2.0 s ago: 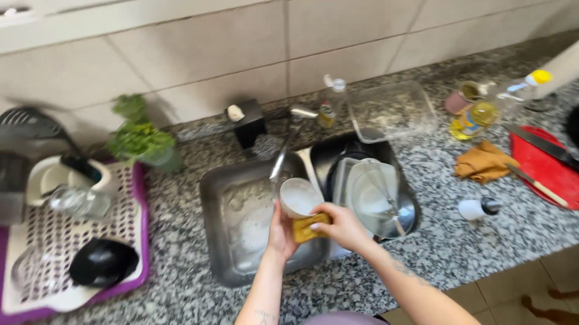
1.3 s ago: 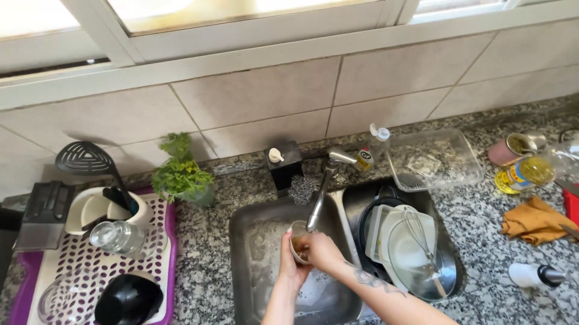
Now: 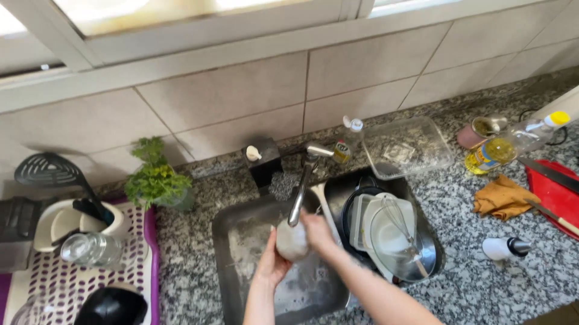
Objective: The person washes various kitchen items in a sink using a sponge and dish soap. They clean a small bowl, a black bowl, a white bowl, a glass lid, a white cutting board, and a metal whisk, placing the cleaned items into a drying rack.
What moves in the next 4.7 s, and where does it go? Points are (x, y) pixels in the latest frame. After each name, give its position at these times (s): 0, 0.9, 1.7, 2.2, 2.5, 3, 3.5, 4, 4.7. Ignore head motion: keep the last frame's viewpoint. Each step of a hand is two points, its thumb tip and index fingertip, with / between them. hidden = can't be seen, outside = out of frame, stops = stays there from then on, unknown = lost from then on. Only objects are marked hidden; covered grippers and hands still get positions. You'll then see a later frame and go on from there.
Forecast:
yellow sponge: hidden (304, 225) (319, 246) (331, 260) (303, 271) stops
small white bowl: (291, 240) (286, 236) (294, 233) (292, 234) (286, 229) (289, 224) (283, 249) outside outside
black bowl: (112, 308) (112, 308) (112, 308) (112, 308) (112, 308) (112, 308) (112, 308) (112, 308) (90, 305)
left hand: (273, 226)/(290, 227) (267, 239)/(269, 235) (298, 228)/(288, 221) (276, 227)/(291, 221) (277, 228)/(275, 215) (290, 257)/(279, 244) (294, 273)/(269, 242) outside outside
right hand: (307, 215)/(307, 224) (306, 215)/(301, 223) (301, 213)/(295, 223) (325, 243)/(324, 238) (291, 226)/(288, 220) (298, 237)/(292, 236) (305, 247)/(301, 245) (237, 281)/(240, 280) (98, 317)/(107, 277)

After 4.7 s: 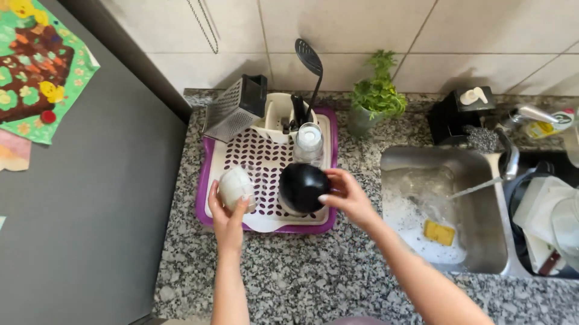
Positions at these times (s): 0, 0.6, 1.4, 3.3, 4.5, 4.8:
yellow sponge: (439, 232) (439, 232) (439, 232) (439, 232) (450, 206) (440, 196)
small clear glass bowl: (238, 183) (235, 179) (248, 177) hidden (349, 184) (349, 184)
round clear glass plate: (566, 230) (566, 230) (566, 230) outside (447, 200) (456, 183)
left hand: (250, 192)/(217, 179) (253, 200)/(224, 159) (246, 161)/(238, 155) (419, 209)/(413, 204) (450, 226)/(415, 188) (468, 212)/(435, 174)
right hand: (320, 199)/(325, 170) (317, 188)/(316, 168) (247, 226)/(257, 201) outside/(575, 236) (449, 205)/(449, 196) (445, 200)/(440, 192)

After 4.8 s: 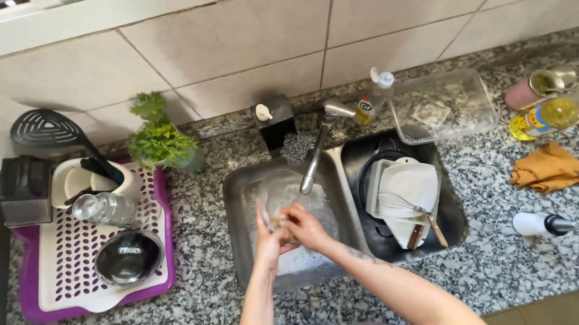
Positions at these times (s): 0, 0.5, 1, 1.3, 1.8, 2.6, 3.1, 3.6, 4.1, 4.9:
yellow sponge: (280, 218) (296, 221) (304, 221) hidden hidden hidden hidden hidden hidden (310, 214)
round clear glass plate: (282, 206) (277, 212) (273, 217) (287, 221) (285, 210) (299, 216) (277, 222) (287, 223) (283, 206) (291, 270)
left hand: (286, 239)/(259, 203) (282, 242)/(255, 203) (262, 242)/(242, 203) (269, 220)/(251, 200) (322, 244)/(321, 216) (306, 197)/(296, 180) (245, 220)/(253, 212) (314, 214)/(306, 190) (291, 230)/(261, 211) (302, 276)/(301, 276)
right hand: (287, 220)/(282, 213) (298, 220)/(291, 217) (301, 224)/(301, 225) (317, 200)/(309, 200) (324, 187)/(311, 193) (330, 200)/(321, 198) (310, 198)/(301, 202) (311, 190)/(298, 194) (310, 201)/(313, 187) (327, 231)/(323, 235)

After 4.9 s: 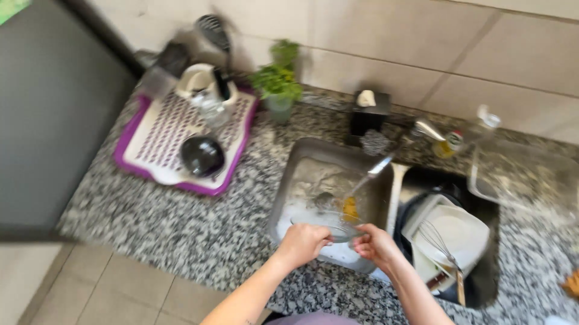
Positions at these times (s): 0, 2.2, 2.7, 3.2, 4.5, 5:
round clear glass plate: (327, 229) hidden (180, 130) stops
white square plate: hidden (459, 227) (506, 217) (319, 196) (338, 183) (345, 198)
left hand: (330, 242)/(329, 242) (270, 202)/(269, 193) (350, 222)/(354, 218) (300, 187)/(301, 184) (330, 188)/(332, 176) (337, 170)/(339, 166)
right hand: (363, 226)/(356, 228) (462, 245)/(483, 241) (511, 231)/(511, 227) (355, 209)/(352, 204) (341, 195)/(337, 199) (351, 191)/(349, 187)

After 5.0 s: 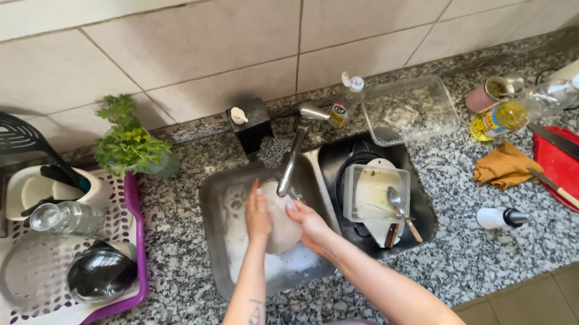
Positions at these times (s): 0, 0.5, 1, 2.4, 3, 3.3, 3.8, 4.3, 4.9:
yellow sponge: hidden hidden hidden (294, 214) (294, 214) (287, 215) (278, 213) (266, 211) (299, 203)
white square plate: (280, 219) (270, 204) (278, 206) hidden (31, 258) stops
metal whisk: (380, 213) (380, 213) (380, 213) (374, 213) (297, 214) (236, 216) (268, 222) (267, 210) hidden
left hand: (259, 194)/(260, 185) (256, 223)/(259, 218) (260, 223)/(259, 215) (193, 236)/(188, 235) (301, 210)/(304, 211) (235, 226)/(246, 228) (270, 226)/(276, 223) (264, 228)/(271, 235) (286, 196)/(283, 189)
right hand: (283, 205)/(280, 200) (285, 227)/(276, 228) (307, 228)/(289, 226) (395, 215)/(391, 202) (307, 233)/(308, 204) (289, 233)/(283, 225) (270, 214)/(268, 214) (274, 182)/(264, 196) (303, 184)/(298, 187)

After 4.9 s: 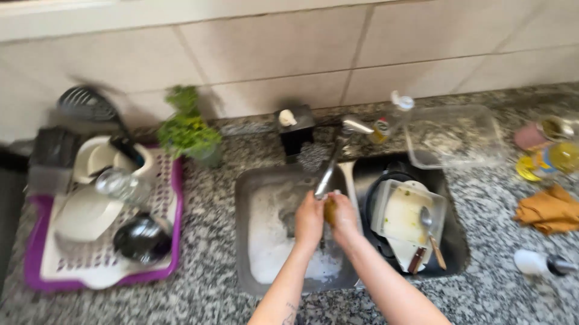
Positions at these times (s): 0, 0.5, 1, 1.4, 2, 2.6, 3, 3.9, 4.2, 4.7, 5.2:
yellow sponge: (330, 211) (297, 205) (312, 212) (325, 218) (348, 228) (304, 209) (316, 216) (316, 201) (327, 203) (320, 213) (336, 230)
spoon with wooden handle: (432, 236) (432, 236) (432, 236) (430, 221) (336, 213) (302, 224) (299, 218) (311, 229) (313, 226) (313, 210) (318, 222)
left hand: (320, 202)/(317, 196) (208, 186)/(202, 190) (132, 138)/(104, 128) (284, 203)/(286, 199) (334, 211)/(343, 215) (302, 235)/(296, 235) (296, 231)/(300, 226) (311, 235)/(320, 240) (309, 232)/(314, 242) (312, 206)/(314, 205) (315, 205)/(310, 199)
right hand: (335, 194)/(330, 196) (295, 184)/(296, 198) (321, 221)/(325, 227) (431, 230)/(434, 223) (335, 238)/(333, 212) (297, 197)/(309, 205) (323, 201)/(315, 198) (317, 203)/(316, 204) (319, 200)/(308, 204) (317, 220)/(315, 221) (329, 234)/(329, 246)

